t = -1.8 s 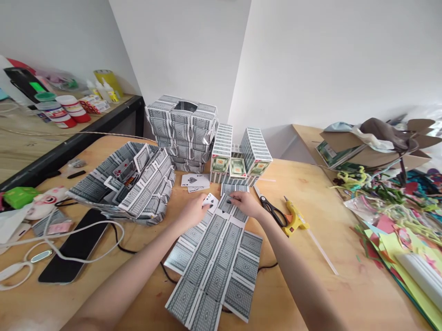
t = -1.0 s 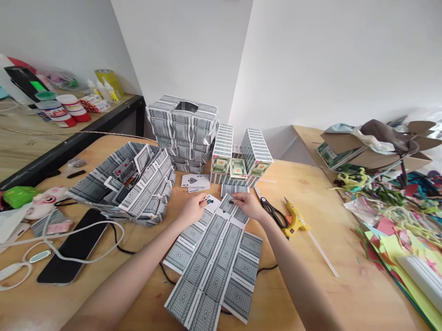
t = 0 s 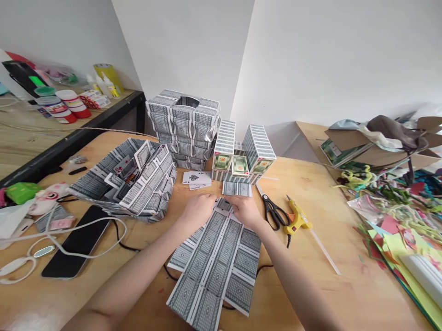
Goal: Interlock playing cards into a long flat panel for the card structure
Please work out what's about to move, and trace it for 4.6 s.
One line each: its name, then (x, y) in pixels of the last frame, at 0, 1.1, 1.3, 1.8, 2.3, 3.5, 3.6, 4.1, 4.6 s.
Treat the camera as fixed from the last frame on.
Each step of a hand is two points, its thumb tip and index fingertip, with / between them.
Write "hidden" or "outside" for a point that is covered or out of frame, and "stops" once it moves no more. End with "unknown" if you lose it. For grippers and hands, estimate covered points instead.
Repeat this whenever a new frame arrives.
left hand: (209, 204)/(215, 202) (212, 198)/(218, 198) (212, 200)/(218, 201) (212, 203)/(216, 204) (212, 204)/(216, 205) (213, 199)/(219, 200) (212, 199)/(219, 200) (212, 201)/(222, 202) (214, 201)/(222, 195)

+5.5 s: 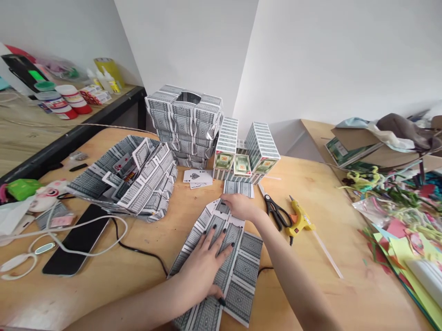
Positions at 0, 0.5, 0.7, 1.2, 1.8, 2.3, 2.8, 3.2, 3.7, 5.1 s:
long panel of interlocked playing cards: (218, 267) (219, 269) (215, 270) (210, 274) (207, 273) (212, 249) (218, 245) (219, 246) (218, 251) (210, 254)
left hand: (224, 305)/(231, 248) (218, 302)/(231, 252) (215, 233)/(224, 227) (203, 211)/(209, 213) (205, 210)/(206, 217) (207, 204)/(205, 182) (231, 282)/(232, 234) (232, 284)/(232, 238) (227, 245)/(227, 223) (207, 206)/(216, 193)
right hand: (227, 202)/(222, 206) (230, 212)/(222, 210) (228, 212)/(222, 210) (222, 212)/(220, 211) (221, 211)/(218, 211) (225, 194)/(222, 194) (227, 195)/(222, 196) (226, 198)/(224, 201) (227, 203)/(217, 194) (229, 205)/(220, 197)

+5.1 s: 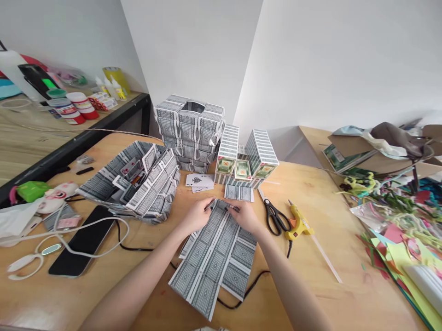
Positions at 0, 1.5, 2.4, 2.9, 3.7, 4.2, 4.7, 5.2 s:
long panel of interlocked playing cards: (213, 256) (214, 254) (216, 251) (218, 253) (216, 254) (212, 253) (209, 248) (208, 245)
ace of spades card: (197, 180) (197, 180) (203, 181) (205, 181) (224, 198) (242, 215) (233, 198) (229, 198)
left hand: (209, 209)/(217, 197) (214, 197)/(219, 198) (196, 185)/(200, 183) (196, 186)/(198, 188) (219, 200)/(224, 202) (219, 208)/(226, 196) (211, 200)/(209, 205) (209, 199)/(215, 199)
right hand: (230, 209)/(222, 201) (233, 210)/(227, 206) (246, 214)/(247, 205) (248, 214)/(244, 209) (258, 213)/(253, 212) (247, 217)/(246, 213) (238, 203)/(235, 201) (238, 202)/(231, 201)

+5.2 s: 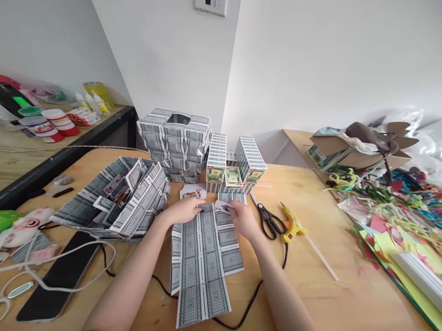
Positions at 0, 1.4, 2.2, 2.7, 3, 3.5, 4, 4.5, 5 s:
long panel of interlocked playing cards: (204, 259) (203, 263) (204, 262) (206, 262) (207, 262) (209, 269) (213, 269) (213, 264) (217, 261)
ace of spades card: (222, 207) (221, 210) (219, 209) (221, 210) (221, 211) (214, 210) hidden hidden hidden
left hand: (202, 210)/(208, 209) (206, 214)/(208, 216) (209, 214)/(207, 217) (210, 212)/(208, 216) (209, 209)/(213, 207) (212, 212)/(213, 214) (217, 213)/(210, 215) (217, 211)/(212, 214) (208, 215)/(211, 213)
right hand: (231, 210)/(225, 209) (233, 211)/(222, 211) (229, 210)/(222, 211) (223, 214)/(222, 212) (222, 216)/(217, 211) (208, 237)/(205, 215) unknown

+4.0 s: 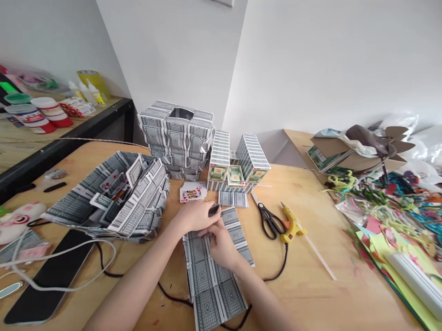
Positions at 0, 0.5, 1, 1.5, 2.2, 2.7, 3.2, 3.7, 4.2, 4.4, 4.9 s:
long panel of interlocked playing cards: (215, 268) (214, 263) (218, 261) (221, 263) (219, 266) (219, 265) (223, 259) stops
left hand: (219, 212)/(211, 214) (219, 210)/(213, 213) (209, 213)/(212, 211) (204, 216)/(213, 209) (214, 206)/(212, 209) (221, 236)/(223, 235) (210, 282)/(229, 243) (214, 271)/(229, 244) (223, 278)/(237, 245) stops

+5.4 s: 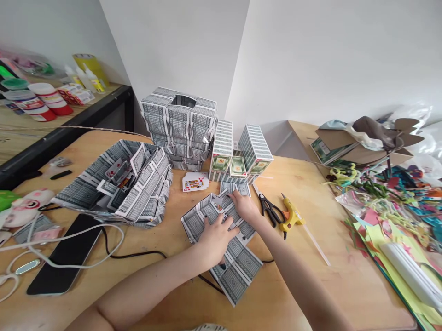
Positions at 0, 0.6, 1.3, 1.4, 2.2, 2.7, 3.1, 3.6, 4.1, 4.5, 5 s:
left hand: (221, 265)/(238, 232) (215, 205)/(221, 197) (206, 192)/(205, 196) (205, 192)/(205, 195) (206, 193)/(208, 194) (208, 194)/(211, 197) (209, 197)/(211, 202) (207, 202)/(215, 203) (212, 195)/(217, 197) (211, 200)/(216, 200) (212, 200)/(218, 201)
right hand: (230, 196)/(233, 198) (227, 203)/(226, 201) (227, 203)/(233, 207) (226, 203)/(234, 207) (228, 204)/(233, 209) (230, 205)/(227, 206) (228, 204)/(220, 200) (229, 202)/(223, 198) (230, 200)/(224, 199) (230, 201)/(223, 198) (230, 204)/(222, 198)

